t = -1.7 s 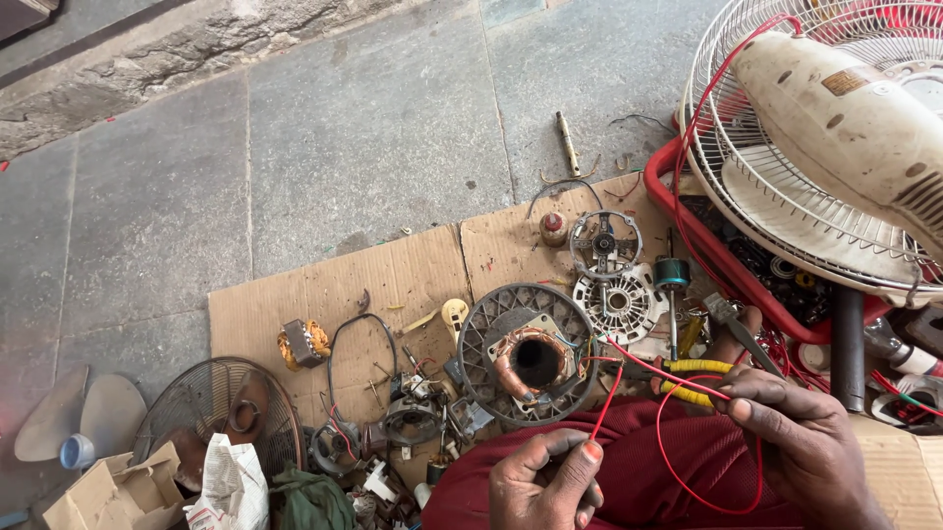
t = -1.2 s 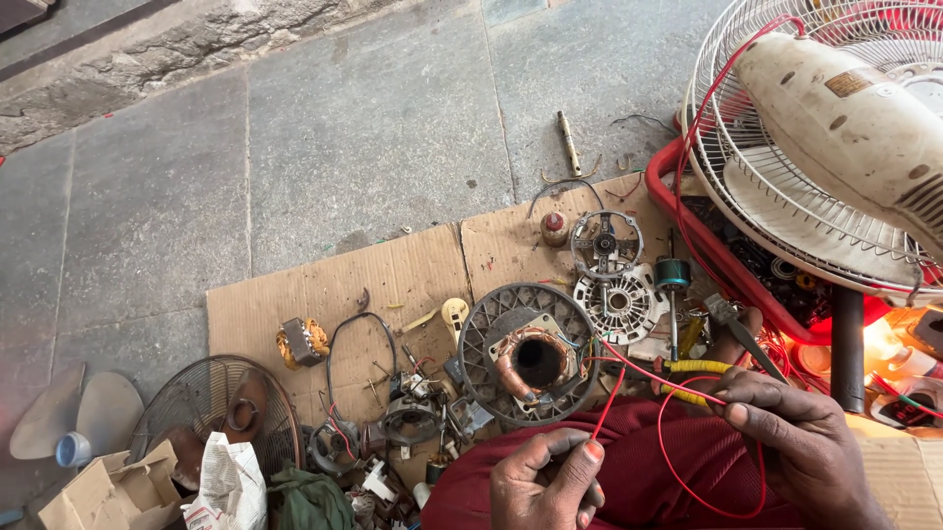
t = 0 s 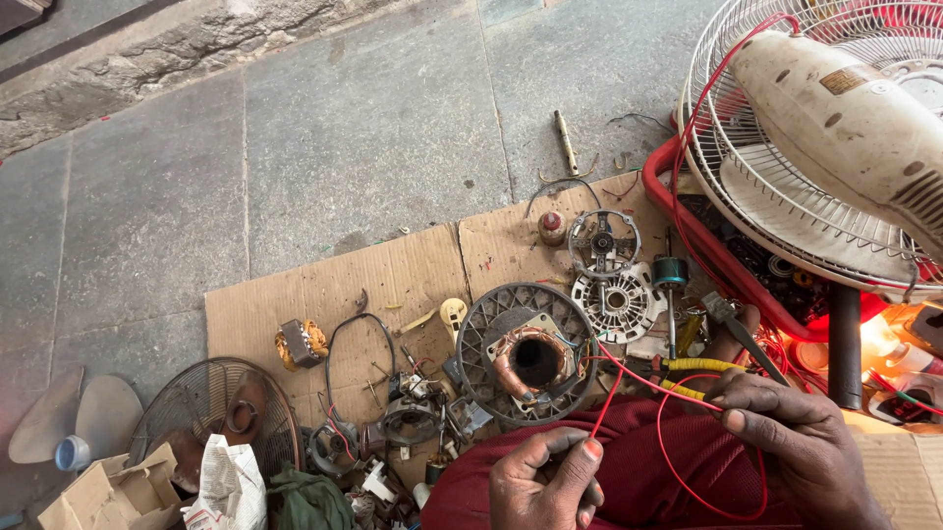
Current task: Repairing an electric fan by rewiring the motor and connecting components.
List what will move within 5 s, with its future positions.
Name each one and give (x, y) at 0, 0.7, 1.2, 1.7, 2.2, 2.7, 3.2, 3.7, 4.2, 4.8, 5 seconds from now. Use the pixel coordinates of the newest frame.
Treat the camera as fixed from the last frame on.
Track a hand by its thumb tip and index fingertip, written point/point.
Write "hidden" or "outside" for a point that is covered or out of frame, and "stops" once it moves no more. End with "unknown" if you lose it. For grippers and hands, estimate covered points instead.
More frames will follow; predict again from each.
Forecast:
red test lead wire: (595, 430) (595, 429) (596, 430) (597, 430) (598, 431) (597, 430) (594, 430) (595, 429) (595, 429) (534, 420) (530, 410)
red test lead wire: (716, 408) (716, 408) (736, 393) (725, 383) (728, 377) (727, 378) (784, 366) (728, 392) (725, 394) (722, 395) (751, 385)
left hand: (594, 443)/(592, 445) (592, 444)/(590, 444) (594, 443)/(593, 445) (595, 443)/(593, 445) (596, 444)/(594, 447) (596, 444)/(594, 447) (594, 445)/(592, 447) (595, 444)/(593, 445) (595, 442)/(593, 445) (531, 437)/(529, 442) (524, 420)/(520, 431)
right hand: (739, 419)/(720, 409) (738, 422)/(721, 410) (763, 405)/(744, 397) (755, 391)/(738, 384) (754, 382)/(743, 372) (752, 383)/(738, 372) (813, 380)/(798, 364) (752, 400)/(738, 395) (746, 402)/(735, 396) (744, 405)/(732, 399) (770, 395)/(755, 381)

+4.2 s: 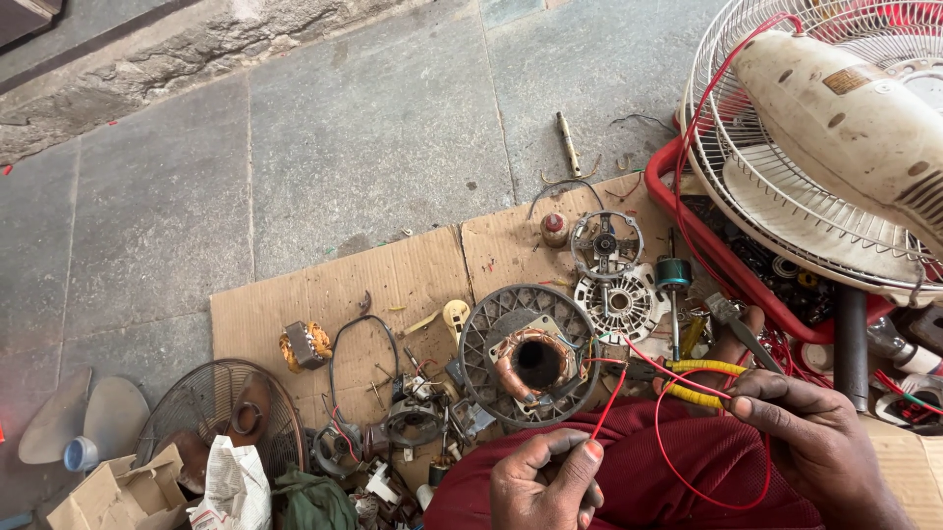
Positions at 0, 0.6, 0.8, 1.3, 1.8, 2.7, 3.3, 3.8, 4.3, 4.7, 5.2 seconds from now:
red test lead wire: (595, 431) (533, 423) (528, 414) (549, 399) (567, 404) (568, 405) (528, 402) (523, 394) stops
red test lead wire: (726, 396) (724, 398) (753, 387) (727, 397) (726, 399) (724, 399) (725, 399) (724, 400) (734, 397) (717, 408) (714, 404)
left hand: (595, 445)/(594, 447) (530, 439)/(529, 445) (523, 422)/(520, 433) (544, 402)/(545, 406) (563, 406)/(560, 422) (563, 413)/(558, 436) (522, 406)/(520, 419) (520, 397)/(518, 411) stops
right hand: (748, 404)/(737, 398) (746, 408)/(734, 402) (772, 397)/(757, 383) (748, 409)/(738, 407) (746, 409)/(732, 407) (743, 410)/(734, 404) (745, 411)/(736, 406) (744, 410)/(733, 406) (756, 409)/(744, 402) (736, 417)/(726, 410) (734, 417)/(726, 410)

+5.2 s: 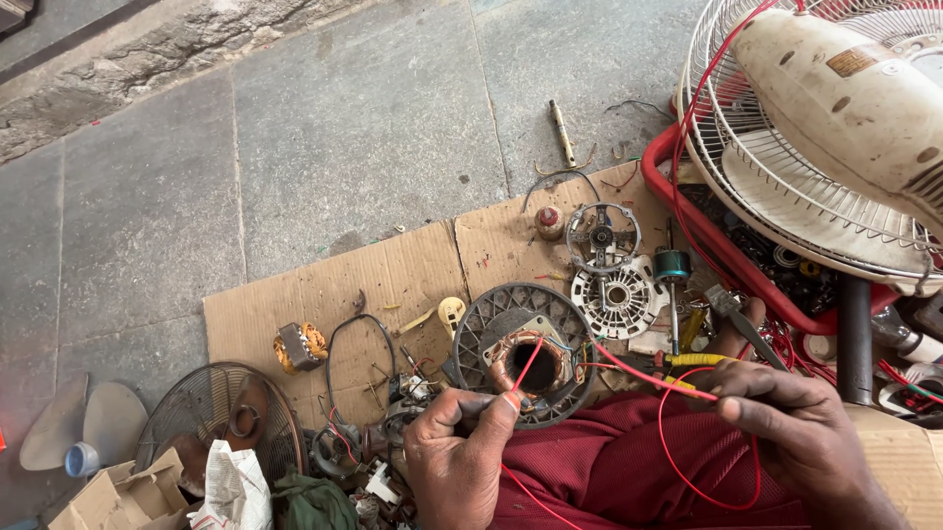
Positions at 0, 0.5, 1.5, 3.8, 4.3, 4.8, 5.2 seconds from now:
copper-wound fan motor stator: (529, 364) (529, 364) (529, 364) (529, 364) (529, 354) (518, 393) (514, 395)
red test lead wire: (516, 389) (418, 434) (405, 480) outside stops
red test lead wire: (712, 397) (787, 409) (771, 419) (709, 465) (726, 444) stops
left hand: (508, 399)/(508, 410) (414, 436)/(431, 429) (427, 473)/(437, 471) outside (558, 395)/(506, 317) (515, 432)/(485, 351) (495, 419)/(480, 359)
right hand: (733, 410)/(724, 404) (803, 418)/(794, 414) (796, 426)/(786, 409) (869, 391)/(858, 387) (748, 467)/(745, 458) (743, 444)/(743, 439) (737, 445)/(739, 444)

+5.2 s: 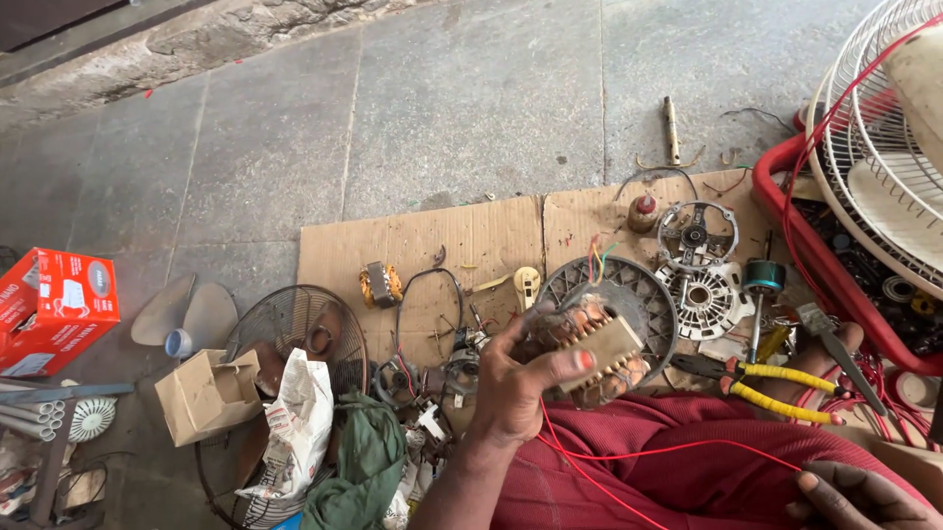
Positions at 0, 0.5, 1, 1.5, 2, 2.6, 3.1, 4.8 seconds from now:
copper-wound fan motor stator: (589, 353) (579, 342) (560, 324) (584, 327) (590, 354) (575, 367) (553, 380) hidden
left hand: (575, 360)/(563, 314) (524, 325)/(586, 316) (511, 324)/(586, 310) (528, 338)/(573, 307) (577, 378)/(575, 322) (548, 416)/(551, 330) (490, 393)/(557, 323) unknown
right hand: (810, 477)/(811, 477) (821, 483)/(825, 481) (816, 483)/(818, 479) (816, 484)/(815, 477) (812, 481)/(813, 475) (816, 475)/(816, 470) (819, 477)/(818, 473) (721, 510)/(751, 384)

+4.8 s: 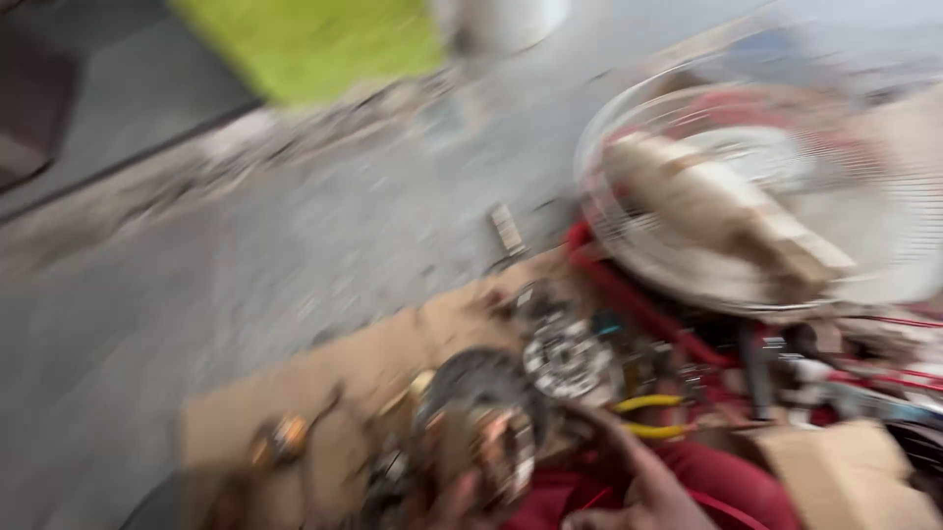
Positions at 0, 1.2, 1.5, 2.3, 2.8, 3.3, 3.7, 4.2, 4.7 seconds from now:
copper-wound fan motor stator: hidden (538, 449) (541, 459) (539, 452) (545, 452) (539, 457) (541, 444) (551, 446) (570, 453)
right hand: (574, 526)/(569, 411) (562, 503)/(556, 406) (571, 512)/(564, 410) (565, 480)/(547, 413) (580, 456)/(545, 444) (576, 425)/(537, 435) (565, 451)/(555, 426) (567, 482)/(572, 422) (598, 483)/(571, 413)

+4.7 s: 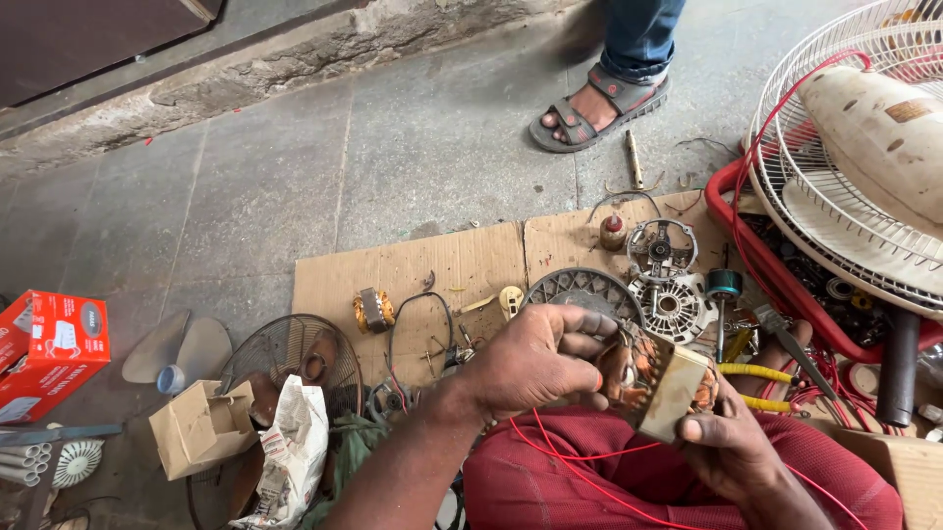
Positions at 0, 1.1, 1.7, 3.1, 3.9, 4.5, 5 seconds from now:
copper-wound fan motor stator: (663, 386) (714, 390) (720, 404) (678, 400) (682, 402) (674, 387) (678, 384)
left hand: (600, 381)/(616, 336) (678, 407)/(674, 364) (596, 444)/(598, 435) (648, 410)/(648, 398) (658, 441)/(640, 410) (683, 456)/(679, 433) (679, 513)/(685, 494)
right hand: (685, 422)/(662, 352) (760, 391)/(673, 356) (756, 376)/(666, 405) (690, 449)/(666, 369) (698, 459)/(674, 363) (712, 438)/(671, 387) (735, 422)/(684, 377)

